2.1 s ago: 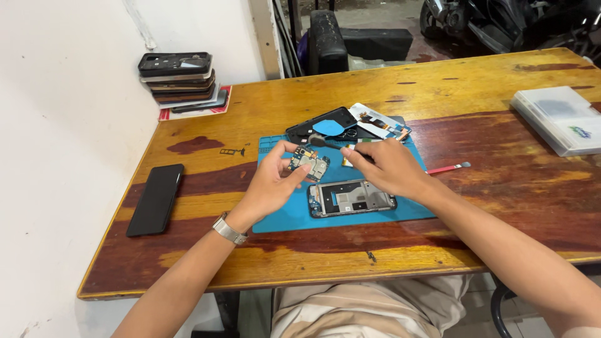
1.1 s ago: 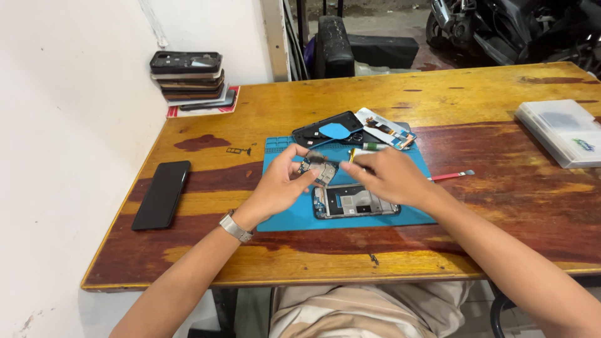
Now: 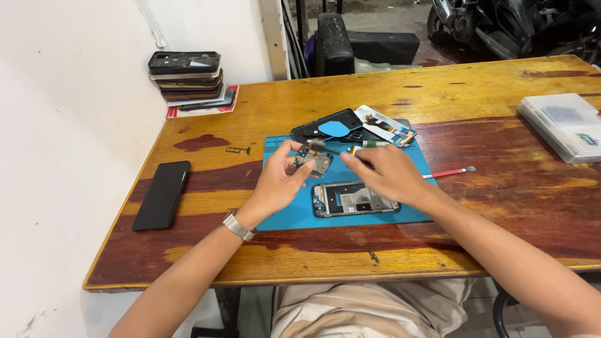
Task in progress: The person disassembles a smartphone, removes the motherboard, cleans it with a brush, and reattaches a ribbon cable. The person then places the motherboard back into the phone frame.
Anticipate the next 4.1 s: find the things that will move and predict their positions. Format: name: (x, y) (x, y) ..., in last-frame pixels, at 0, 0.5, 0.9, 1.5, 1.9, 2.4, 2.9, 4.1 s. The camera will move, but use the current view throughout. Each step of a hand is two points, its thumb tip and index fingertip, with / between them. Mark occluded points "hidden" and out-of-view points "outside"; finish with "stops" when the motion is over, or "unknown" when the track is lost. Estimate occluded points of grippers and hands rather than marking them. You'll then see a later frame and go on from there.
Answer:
phone motherboard: (314, 161) (311, 159) (313, 161) (309, 157) (303, 153) (303, 152) stops
black cleaning brush: (347, 156) (349, 159) (347, 161) (357, 146) (357, 146) (350, 153) (353, 153) (346, 162)
left hand: (313, 164)/(306, 156) (313, 162)/(306, 153) (315, 164)/(309, 153) (308, 160)/(304, 148) (303, 154)/(299, 145) (303, 153)/(301, 143) (303, 153)/(301, 142) (303, 153)/(304, 132)
right hand: (346, 156)/(360, 174) (346, 160)/(364, 177) (344, 162)/(365, 179) (352, 151)/(372, 173) (354, 148)/(373, 173) (348, 154)/(373, 179) (347, 153)/(372, 176) (342, 165)/(361, 178)

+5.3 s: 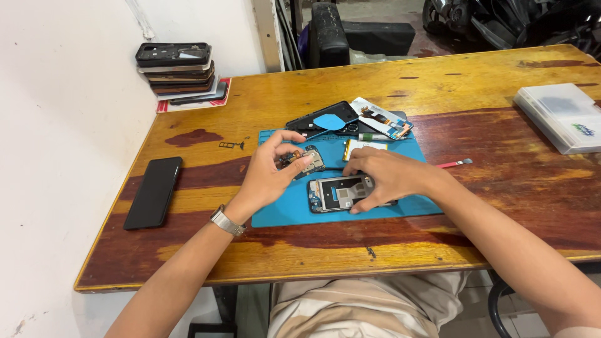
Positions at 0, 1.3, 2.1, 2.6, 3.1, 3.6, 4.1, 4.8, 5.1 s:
phone motherboard: (302, 161) (300, 163) (302, 197) (301, 193) (299, 185) (276, 159) (278, 156) (294, 163) (295, 165)
black cleaning brush: (342, 169) (342, 169) (342, 169) (342, 169) (346, 170) (351, 171) (370, 146) (384, 155) (384, 155)
phone inner frame: (352, 193) (335, 212) (347, 193) (346, 192) (344, 183) (314, 120) (311, 117) (335, 123) (339, 126)
left hand: (312, 159)/(305, 140) (304, 156)/(306, 143) (322, 221)/(323, 205) (325, 214)/(327, 203) (322, 202)/(324, 195) (300, 153)/(298, 149) (301, 151)/(299, 145) (321, 166)/(318, 158) (319, 164)/(316, 167)
right hand: (357, 214)/(349, 176) (356, 233)/(336, 189) (369, 214)/(347, 174) (368, 211)/(344, 167) (363, 205)/(342, 155) (361, 167)/(362, 157) (373, 152)/(374, 141) (332, 176)/(331, 142) (336, 174)/(333, 142)

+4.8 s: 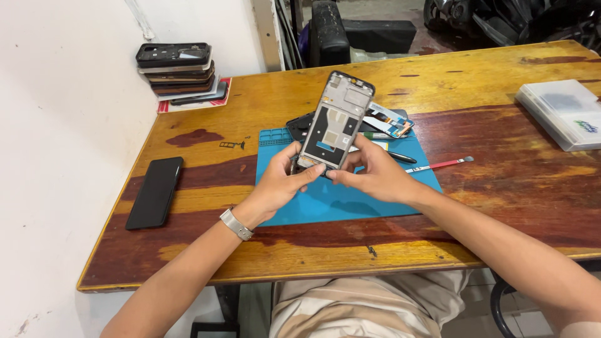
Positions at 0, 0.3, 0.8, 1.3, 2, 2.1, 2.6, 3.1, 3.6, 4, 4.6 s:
phone motherboard: (295, 164) (296, 166) (297, 167) (297, 169) (299, 171) (298, 171) (295, 170) (292, 168) (272, 150) (272, 160) (290, 162)
phone inner frame: (336, 124) (340, 127) (340, 128) (339, 131) (333, 136) (333, 137) (313, 135) (311, 132) (319, 135) (324, 189) (339, 193)
left hand: (322, 168)/(319, 159) (320, 166)/(317, 168) (322, 167)/(320, 172) (322, 169)/(322, 173) (325, 180)/(327, 164) (325, 180)/(325, 165) (325, 179)/(325, 155) (325, 176)/(322, 152) (296, 140)/(292, 136) (275, 128)/(281, 140) (304, 173)/(294, 147)
right hand: (333, 177)/(332, 143) (337, 175)/(334, 143) (339, 176)/(335, 137) (341, 179)/(336, 141) (339, 185)/(331, 141) (340, 184)/(331, 141) (343, 179)/(334, 144) (341, 175)/(331, 140) (355, 158)/(340, 135) (365, 184)/(339, 173) (366, 217)/(355, 173)

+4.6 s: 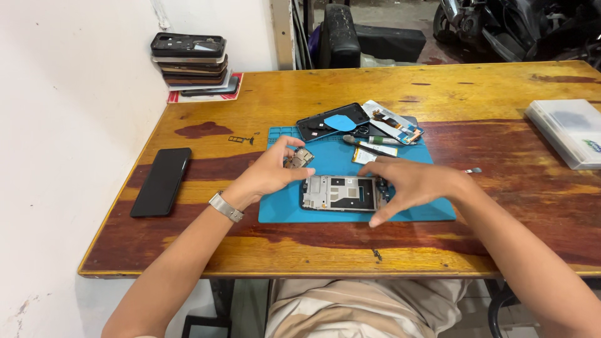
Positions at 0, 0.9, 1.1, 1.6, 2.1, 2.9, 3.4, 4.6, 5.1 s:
phone motherboard: (299, 160) (298, 176) (300, 186) (305, 193) (310, 196) (316, 193) stops
left hand: (312, 172)/(303, 145) (305, 172)/(305, 158) (305, 178)/(306, 167) (308, 189)/(308, 176) (312, 193)/(312, 178) (319, 188)/(319, 175) (319, 189)/(317, 171) stops
right hand: (372, 219)/(363, 175) (370, 217)/(356, 167) (346, 202)/(341, 173) (328, 186)/(327, 181) (331, 185)/(328, 179) (330, 184)/(321, 176) (331, 184)/(320, 176) (333, 189)/(320, 184) (336, 186)/(323, 179)

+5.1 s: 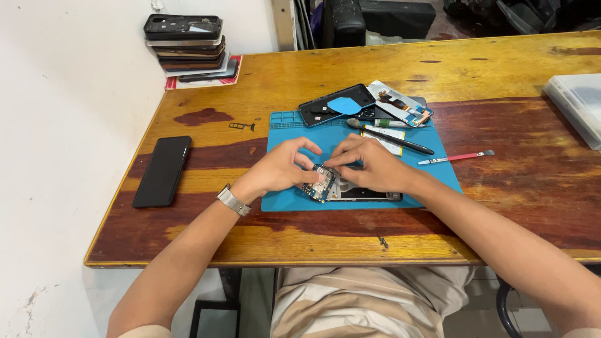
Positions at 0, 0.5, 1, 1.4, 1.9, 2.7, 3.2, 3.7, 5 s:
left hand: (323, 180)/(320, 155) (322, 175)/(322, 163) (319, 164)/(320, 164) (321, 161)/(320, 165) stops
right hand: (339, 174)/(326, 167) (332, 166)/(328, 165) (333, 169)/(326, 166) (332, 168)/(326, 163) (332, 168)/(327, 162) (332, 171)/(326, 163) (330, 164)/(327, 166) stops

